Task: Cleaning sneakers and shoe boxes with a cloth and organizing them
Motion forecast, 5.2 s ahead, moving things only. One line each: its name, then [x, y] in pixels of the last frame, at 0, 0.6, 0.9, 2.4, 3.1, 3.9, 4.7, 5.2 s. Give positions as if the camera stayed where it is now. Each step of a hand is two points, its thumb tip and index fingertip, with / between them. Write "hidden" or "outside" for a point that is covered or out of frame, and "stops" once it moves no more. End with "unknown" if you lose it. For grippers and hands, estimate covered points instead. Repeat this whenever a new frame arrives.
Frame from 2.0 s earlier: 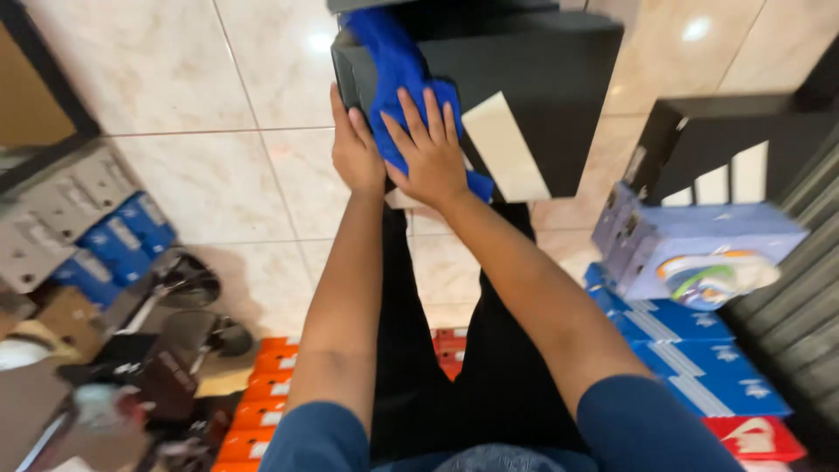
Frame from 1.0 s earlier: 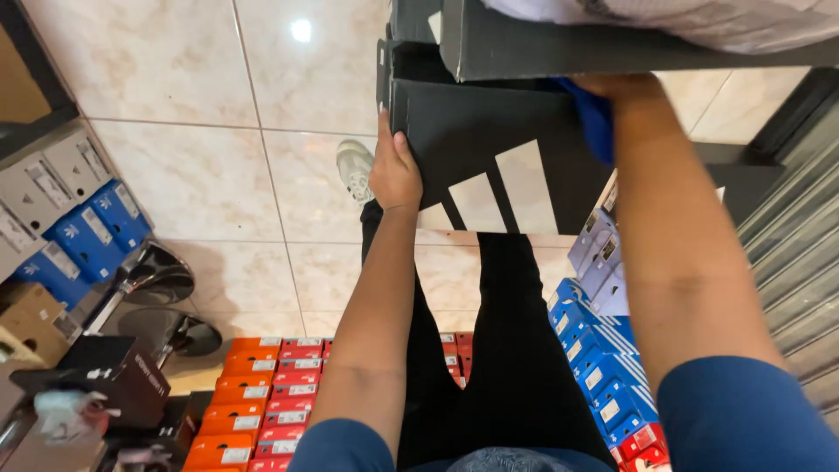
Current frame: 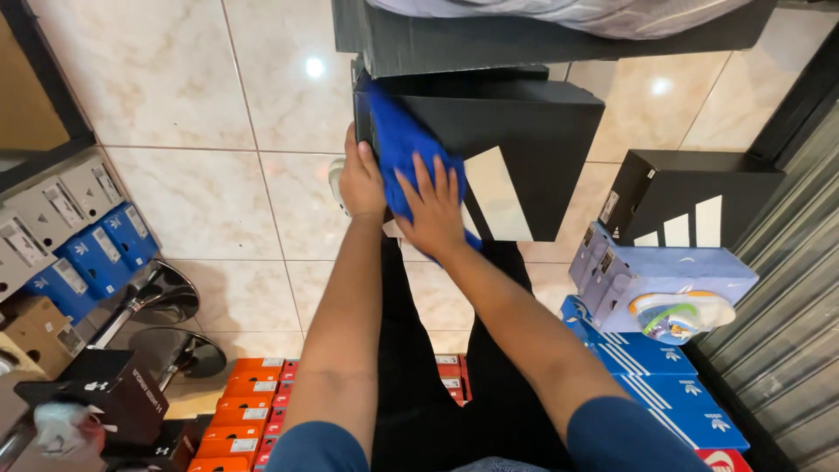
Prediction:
blue cloth: [409, 151] [419, 141] [562, 140] [444, 208] [360, 257] [357, 166] [357, 142] [360, 206]
black Adidas shoe box: [482, 164] [485, 162] [474, 159] [499, 138] [498, 150] [477, 140] [476, 165] [474, 171]
left hand: [363, 143]/[355, 121] [370, 139]/[365, 119] [366, 138]/[361, 118] [393, 128]/[373, 115] [402, 139]/[374, 117] [338, 184]/[315, 164] [350, 154]/[360, 146] [344, 220]/[349, 211]
right hand: [395, 211]/[395, 170] [401, 200]/[402, 158] [503, 174]/[534, 135] [512, 199]/[499, 188] [410, 256]/[395, 265] [534, 148]/[619, 118] [528, 176]/[585, 142] [536, 183]/[581, 148]

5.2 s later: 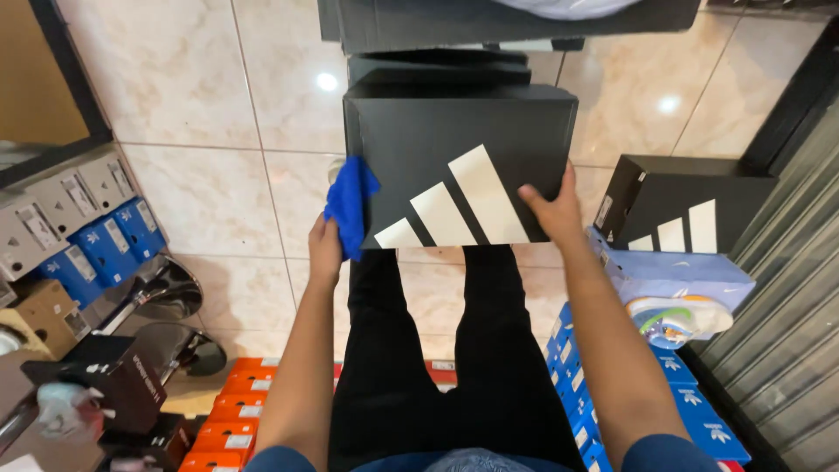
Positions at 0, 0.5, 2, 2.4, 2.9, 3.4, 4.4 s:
blue cloth: [350, 203] [373, 179] [541, 66] [421, 69] [441, 71] [558, 56] [429, 113]
black Adidas shoe box: [459, 170] [469, 152] [447, 132] [473, 129] [478, 130] [469, 131] [479, 125]
left hand: [334, 216]/[339, 208] [424, 215]/[401, 183] [283, 42]/[322, 7] [269, 47]/[319, 15] [266, 60]/[316, 34] [276, 71]/[325, 32] [279, 98]/[308, 55]
right hand: [517, 182]/[561, 149] [519, 215]/[532, 169] [527, 70]/[524, 54] [387, 112]/[384, 87] [428, 81]/[462, 65] [546, 58]/[563, 55] [414, 134]/[399, 121]

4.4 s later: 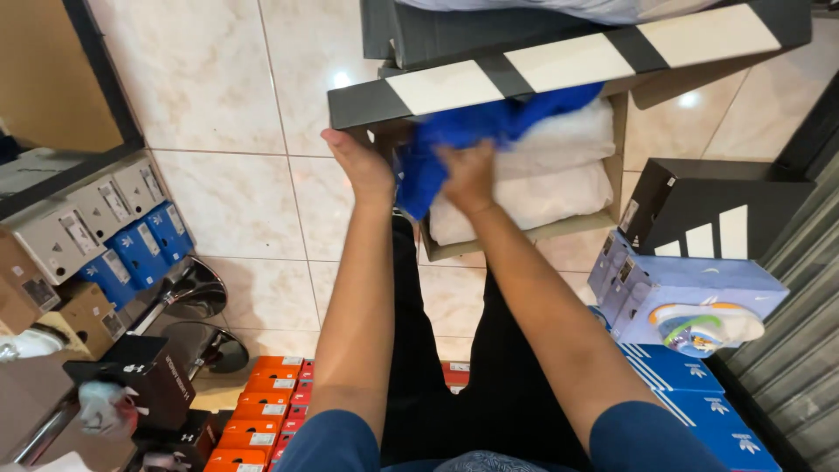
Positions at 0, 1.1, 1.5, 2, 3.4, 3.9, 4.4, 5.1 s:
blue cloth: [465, 135] [609, 108] [450, 139] [582, 124] [669, 185] [825, 224] outside [785, 189]
black Adidas shoe box: [522, 155] [509, 153] [519, 158] [518, 156] [541, 192] [714, 214] [749, 201] [744, 187]
left hand: [325, 131]/[352, 87] [341, 141]/[382, 98] [330, 125]/[365, 84] [328, 142]/[356, 96] [451, 199]/[446, 192] [653, 215]/[631, 204] [719, 192]/[686, 181] [717, 185]/[689, 177]
right hand: [449, 156]/[435, 143] [601, 107]/[597, 89] [419, 164]/[417, 154] [537, 102]/[585, 98] [676, 197]/[640, 190] [819, 241]/[791, 231] outside [759, 186]/[817, 197]

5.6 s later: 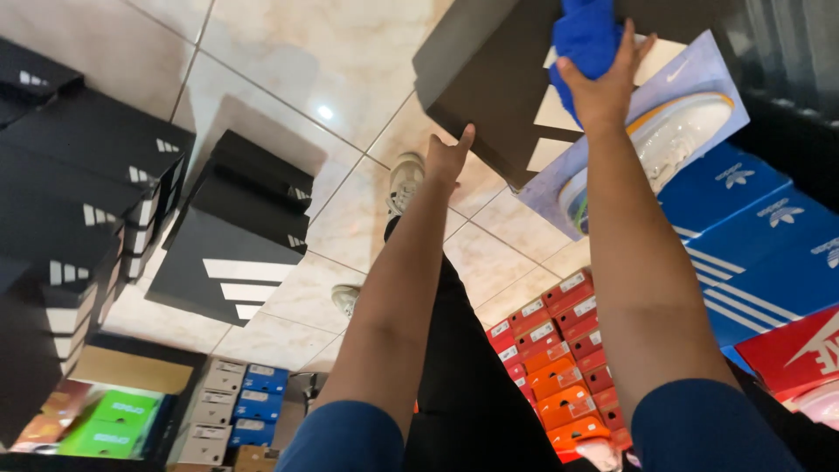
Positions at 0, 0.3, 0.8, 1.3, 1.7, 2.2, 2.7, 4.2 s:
blue cloth: [586, 50] [577, 135] [316, 284] [255, 253] [181, 223] [206, 160] [180, 219] [196, 207]
black Adidas shoe box: [537, 79] [543, 113] stops
black Adidas shoe box: [225, 265] [225, 265] [225, 265] [240, 241] [232, 250] [224, 248] [230, 238] [233, 238]
left hand: [473, 130]/[446, 142] [399, 232]/[400, 226] [265, 313]/[268, 305] [204, 284]/[189, 276] [193, 291]/[182, 278] [189, 286]/[177, 274] [191, 280]/[183, 265] [197, 278]/[186, 264]
right hand: [564, 64]/[635, 23] [562, 143]/[603, 126] [310, 298]/[324, 263] [235, 263]/[218, 236] [161, 229]/[157, 222] [169, 170]/[188, 149] [161, 246]/[187, 204] [191, 223]/[186, 210]

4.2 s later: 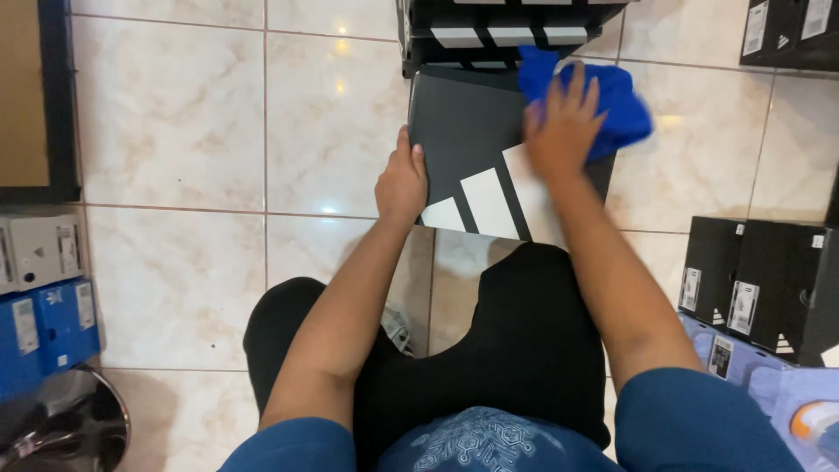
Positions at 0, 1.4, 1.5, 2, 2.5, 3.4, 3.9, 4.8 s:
blue cloth: [587, 102] [613, 119] [584, 118] [629, 130] [621, 235] [589, 219] [463, 259] [476, 113]
black Adidas shoe box: [505, 157] [523, 155] [519, 160] [528, 161] [523, 160] [517, 166] [529, 170] [539, 142]
left hand: [418, 149]/[405, 129] [429, 148]/[426, 129] [428, 148]/[426, 128] [437, 149]/[434, 132] [434, 149]/[426, 129] [429, 151]/[420, 130] [437, 151]/[430, 130] [451, 107]/[421, 91]
right hand: [535, 107]/[545, 95] [580, 136]/[591, 98] [553, 131]/[574, 107] [642, 104]/[649, 96] [633, 217]/[619, 217] [603, 220]/[580, 202] [460, 248]/[452, 239] [567, 177]/[604, 138]

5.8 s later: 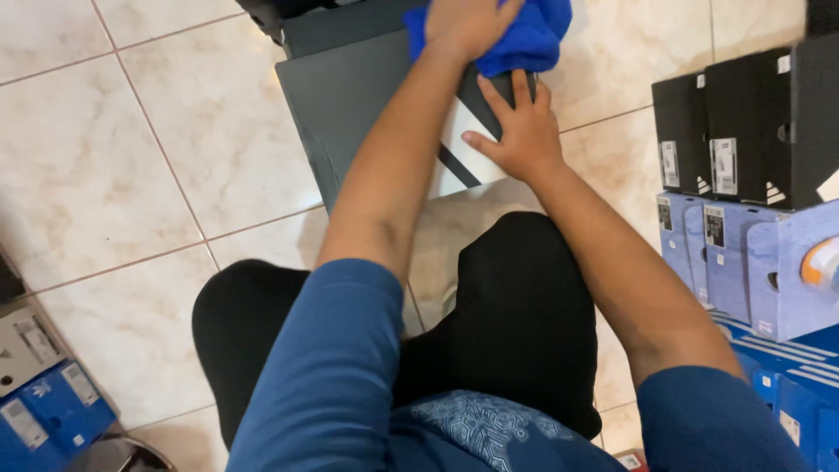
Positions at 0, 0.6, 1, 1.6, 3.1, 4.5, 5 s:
blue cloth: [397, 56] [492, 34] [378, 153] [379, 148] outside outside outside
black Adidas shoe box: [413, 118] [402, 122] [415, 120] [407, 103] [362, 114] [359, 116] [350, 112]
right hand: [464, 136]/[480, 81] [460, 138]/[478, 87] [464, 142]/[477, 87] [471, 140]/[473, 88] [459, 10]/outside outside [368, 2]/outside

